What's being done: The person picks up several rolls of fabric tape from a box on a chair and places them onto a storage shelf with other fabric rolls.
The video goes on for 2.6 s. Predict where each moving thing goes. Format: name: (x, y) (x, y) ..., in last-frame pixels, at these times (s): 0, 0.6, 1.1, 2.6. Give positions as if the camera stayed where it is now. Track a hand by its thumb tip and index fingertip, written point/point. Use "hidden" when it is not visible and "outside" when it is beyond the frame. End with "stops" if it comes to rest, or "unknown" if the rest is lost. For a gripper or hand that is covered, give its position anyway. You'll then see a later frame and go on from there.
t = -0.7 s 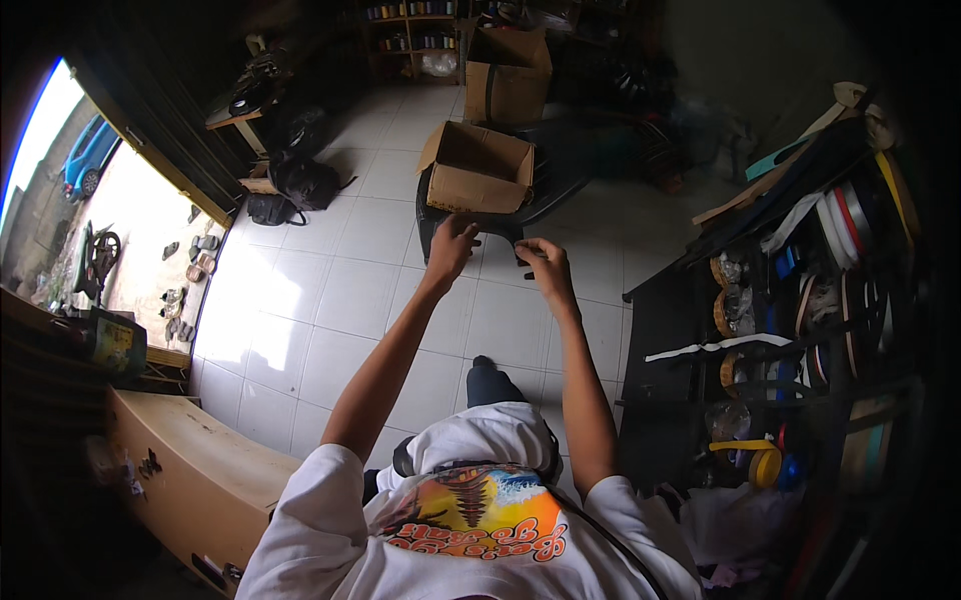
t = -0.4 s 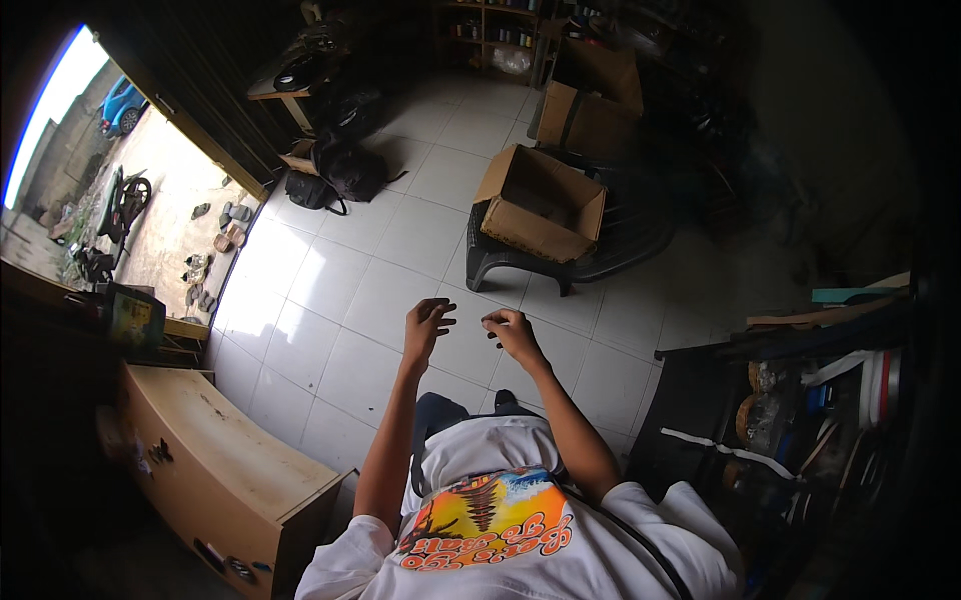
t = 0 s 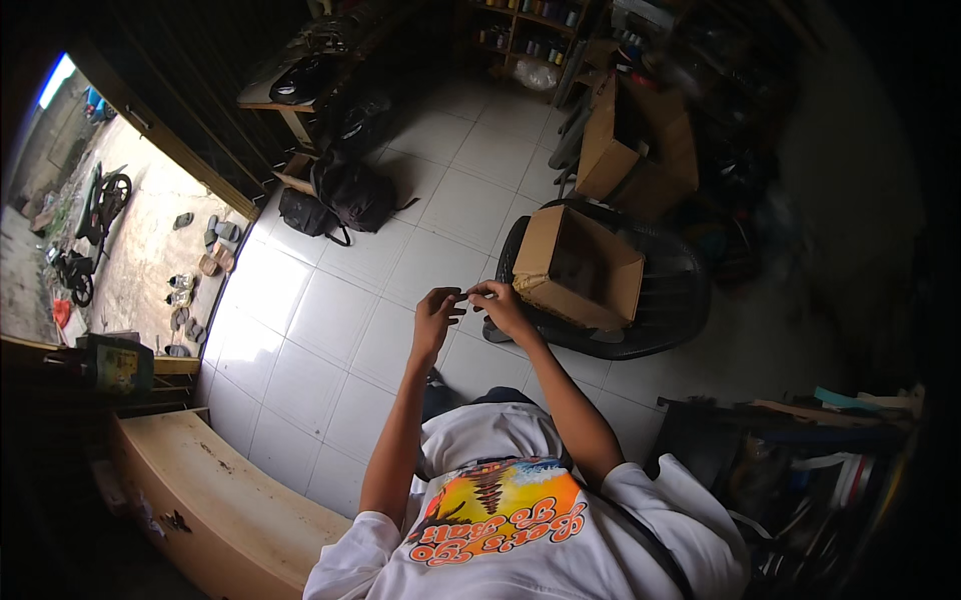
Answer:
white fabric tape roll: hidden (637, 157) (637, 157) (632, 182)
left hand: (453, 295)/(459, 291) (528, 124)/(531, 130) (571, 80)/(574, 87) (622, 174)/(628, 177)
right hand: (471, 296)/(470, 294) (560, 174)/(559, 179) (593, 125)/(596, 131) (626, 178)/(629, 198)

